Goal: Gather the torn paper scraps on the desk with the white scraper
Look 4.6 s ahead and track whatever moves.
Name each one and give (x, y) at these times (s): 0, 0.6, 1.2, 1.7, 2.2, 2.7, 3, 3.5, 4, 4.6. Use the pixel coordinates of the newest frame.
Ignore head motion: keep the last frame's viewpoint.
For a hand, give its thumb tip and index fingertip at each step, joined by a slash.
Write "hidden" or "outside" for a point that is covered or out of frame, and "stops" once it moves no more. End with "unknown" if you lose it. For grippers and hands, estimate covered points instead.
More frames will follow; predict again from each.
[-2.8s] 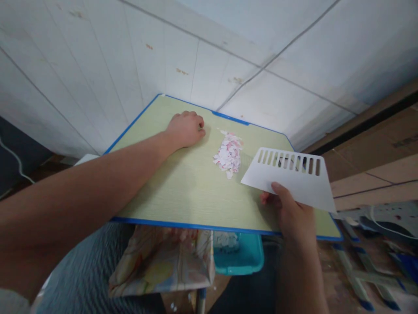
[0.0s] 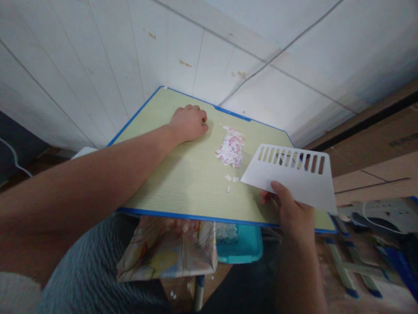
white slotted plastic scraper: (291, 175) (279, 180) (273, 184) (273, 177) (281, 172) (265, 162) (275, 174) (280, 185) (275, 186) (287, 171)
left hand: (204, 125)/(204, 123) (205, 125)/(203, 120) (204, 123)/(197, 115) (178, 144)/(170, 132) (173, 151)/(170, 138) stops
right hand: (271, 181)/(272, 183) (267, 190)/(272, 202) (267, 195)/(269, 190) (267, 188)/(271, 183) (263, 176)/(270, 175) (250, 170)/(252, 171) (261, 182)/(263, 184) (268, 191)/(274, 191) (268, 195)/(272, 193) (266, 173)/(270, 177)

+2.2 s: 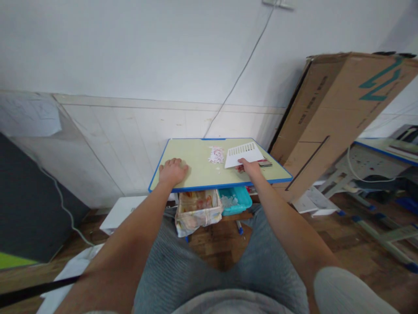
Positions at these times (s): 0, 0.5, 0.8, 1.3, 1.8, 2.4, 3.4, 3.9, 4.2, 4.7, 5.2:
white slotted plastic scraper: (243, 155) (234, 154) (241, 157) (245, 161) (242, 162) (248, 154) (235, 161) (229, 162) (229, 164) (238, 158) (239, 157)
right hand: (235, 161)/(239, 159) (229, 162)/(229, 161) (236, 165)/(237, 165) (241, 167)/(243, 166) (241, 169)/(243, 167) (239, 160)/(241, 161) (230, 169)/(231, 169) (224, 171)/(226, 171) (224, 173)/(226, 174) (230, 163)/(232, 164) (231, 164)/(233, 166)

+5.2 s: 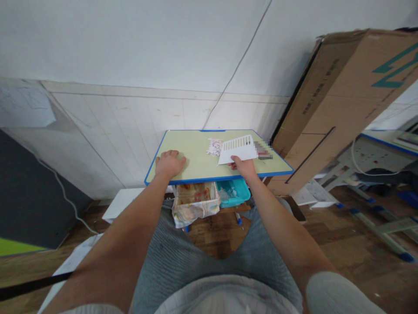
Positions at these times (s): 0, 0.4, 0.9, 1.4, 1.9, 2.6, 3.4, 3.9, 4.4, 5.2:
white slotted plastic scraper: (238, 150) (241, 149) (239, 150) (235, 151) (236, 151) (236, 154) (228, 155) (228, 155) (228, 154) (240, 150)
right hand: (230, 157)/(231, 159) (232, 156)/(233, 159) (232, 156)/(233, 158) (229, 158)/(230, 161) (228, 157)/(231, 160) (232, 161)/(235, 160) (226, 163)/(229, 162) (225, 163)/(227, 160) (222, 163)/(226, 157) (230, 155)/(233, 159)

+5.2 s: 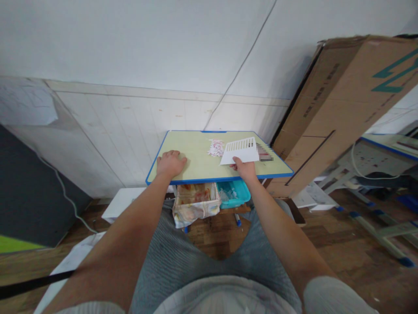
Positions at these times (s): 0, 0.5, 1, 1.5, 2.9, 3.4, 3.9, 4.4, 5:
white slotted plastic scraper: (240, 152) (231, 156) (229, 157) (230, 158) (238, 195) (236, 192) (250, 178) (236, 132) (214, 141)
left hand: (184, 158)/(179, 155) (184, 158)/(179, 154) (184, 158)/(180, 154) (184, 158)/(180, 154) (183, 158)/(179, 154) (184, 158)/(178, 154) (184, 158)/(178, 154) (186, 144)/(184, 145) (188, 141)/(188, 141)
right hand: (231, 156)/(234, 160) (226, 164)/(229, 164) (224, 165)/(228, 163) (225, 164)/(228, 162) (246, 199)/(238, 191) (242, 195)/(234, 190) (251, 183)/(250, 185) (237, 136)/(236, 140) (218, 144)/(212, 141)

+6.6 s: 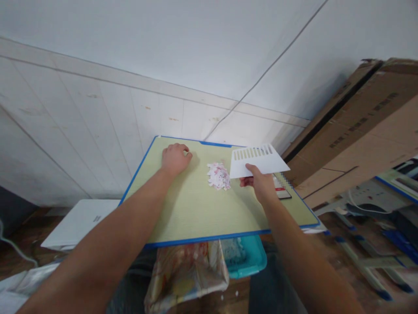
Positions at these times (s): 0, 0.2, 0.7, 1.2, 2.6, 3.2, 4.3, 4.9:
white slotted plastic scraper: (256, 161) (253, 167) (243, 161) (250, 160) (242, 167) (246, 165) (233, 194) (249, 161)
left hand: (189, 153)/(188, 152) (193, 156)/(192, 155) (195, 160)/(196, 157) stops
right hand: (244, 166)/(245, 169) (240, 174)/(242, 182) (229, 176)/(237, 190) (233, 172)/(240, 181) (228, 180)/(238, 192) (231, 180)/(242, 189) (237, 211)/(244, 214) (234, 174)/(243, 186)

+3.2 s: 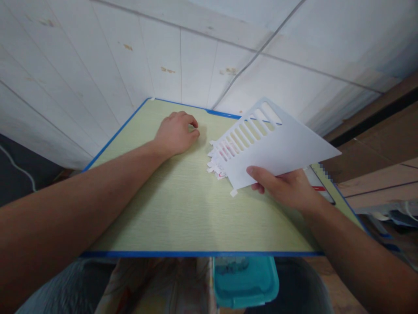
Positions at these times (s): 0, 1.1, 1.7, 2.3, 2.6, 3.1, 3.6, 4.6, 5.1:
white slotted plastic scraper: (269, 147) (237, 195) (278, 140) (269, 147) (264, 151) (246, 174) (243, 186) (256, 136) (257, 138)
pile of torn paper scraps: (221, 160) (221, 160) (219, 162) (217, 159) (219, 158) (219, 158) (219, 158) (209, 172) (207, 173)
right hand: (238, 169)/(255, 183) (240, 232)/(252, 232) (246, 161)/(258, 180) (243, 168)/(258, 185) (239, 174)/(258, 192) (223, 207)/(245, 226) (221, 228)/(242, 249) (232, 156)/(242, 176) (231, 161)/(243, 182)

